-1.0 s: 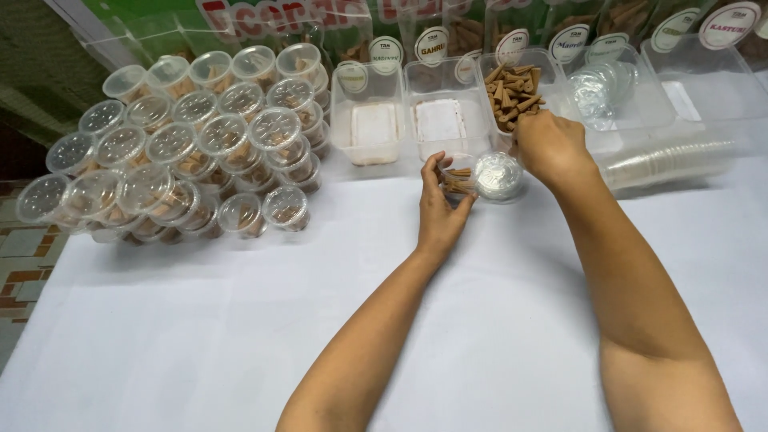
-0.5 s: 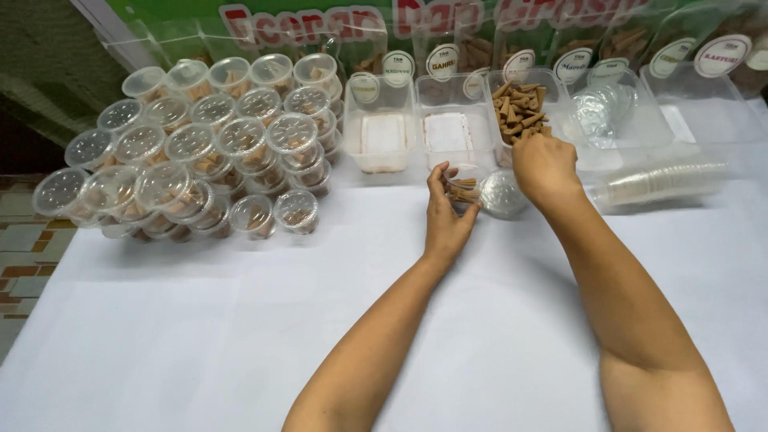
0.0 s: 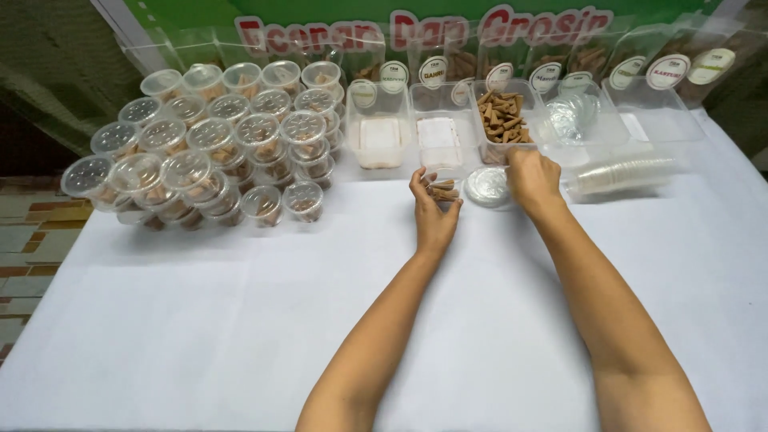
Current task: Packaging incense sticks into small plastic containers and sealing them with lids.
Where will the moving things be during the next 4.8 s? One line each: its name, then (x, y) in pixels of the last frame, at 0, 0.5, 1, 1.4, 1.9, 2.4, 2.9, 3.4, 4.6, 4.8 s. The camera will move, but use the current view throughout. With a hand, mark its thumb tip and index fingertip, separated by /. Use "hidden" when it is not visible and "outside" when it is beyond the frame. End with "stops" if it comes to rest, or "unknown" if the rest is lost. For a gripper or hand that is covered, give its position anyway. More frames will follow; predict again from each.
small clear plastic cup of incense cones: (443, 192) (441, 251) (426, 238) (426, 237) (424, 232) (429, 229) (420, 233) (410, 237) (416, 247) (420, 227)
clear round plastic lid: (487, 184) (466, 205) (426, 219) (426, 220) (425, 217) (429, 220) (420, 228) (409, 234) (416, 242) (421, 221)
left hand: (462, 202)/(425, 168) (456, 269)/(425, 214) (437, 255)/(405, 200) (436, 255)/(409, 198) (436, 250)/(417, 202) (442, 251)/(421, 205) (421, 228)/(414, 212) (403, 218)/(405, 217) (410, 219)/(412, 224) (426, 227)/(401, 209)
right hand: (513, 170)/(513, 166) (478, 187)/(479, 187) (435, 221)/(433, 216) (439, 218)/(436, 211) (436, 229)/(434, 219) (441, 215)/(442, 204) (435, 220)/(431, 209) (423, 229)/(417, 206) (427, 235)/(424, 224) (438, 218)/(434, 194)

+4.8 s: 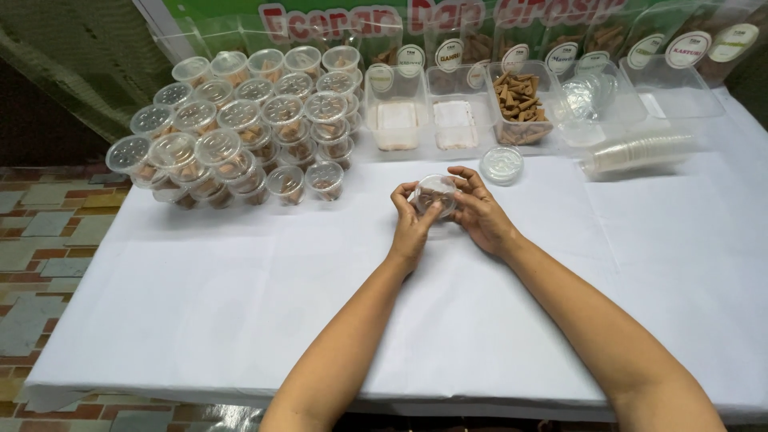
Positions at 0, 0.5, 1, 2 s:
left hand: (441, 201)/(416, 185) (423, 193)/(405, 173) (417, 191)/(425, 177) (415, 195)/(419, 189)
right hand: (452, 192)/(448, 170) (448, 196)/(442, 172) (448, 196)/(439, 183) (449, 196)/(442, 186)

